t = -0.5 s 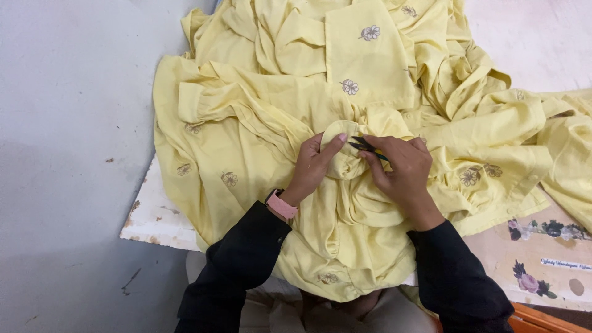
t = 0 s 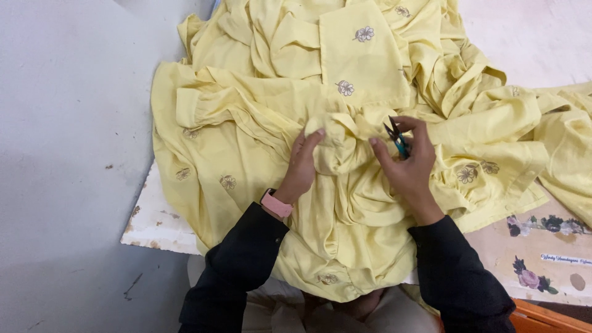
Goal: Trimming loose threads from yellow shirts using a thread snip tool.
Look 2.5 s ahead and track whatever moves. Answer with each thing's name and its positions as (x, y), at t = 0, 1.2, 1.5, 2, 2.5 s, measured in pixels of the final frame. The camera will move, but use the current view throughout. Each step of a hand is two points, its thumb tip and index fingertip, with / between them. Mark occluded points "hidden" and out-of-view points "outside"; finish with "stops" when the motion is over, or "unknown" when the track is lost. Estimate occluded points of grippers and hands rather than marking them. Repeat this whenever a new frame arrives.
black and teal thread snips: (398, 140) (393, 138) (386, 143) (384, 142) (389, 141)
yellow shirt with embroidered flowers: (337, 162) (342, 164) (344, 167) stops
left hand: (323, 130)/(326, 122) (339, 143)/(339, 144) (341, 148)/(344, 150) (352, 152)/(359, 147) (346, 158)/(354, 141)
right hand: (371, 138)/(390, 119) (379, 133)/(390, 124) (371, 144)/(380, 131) stops

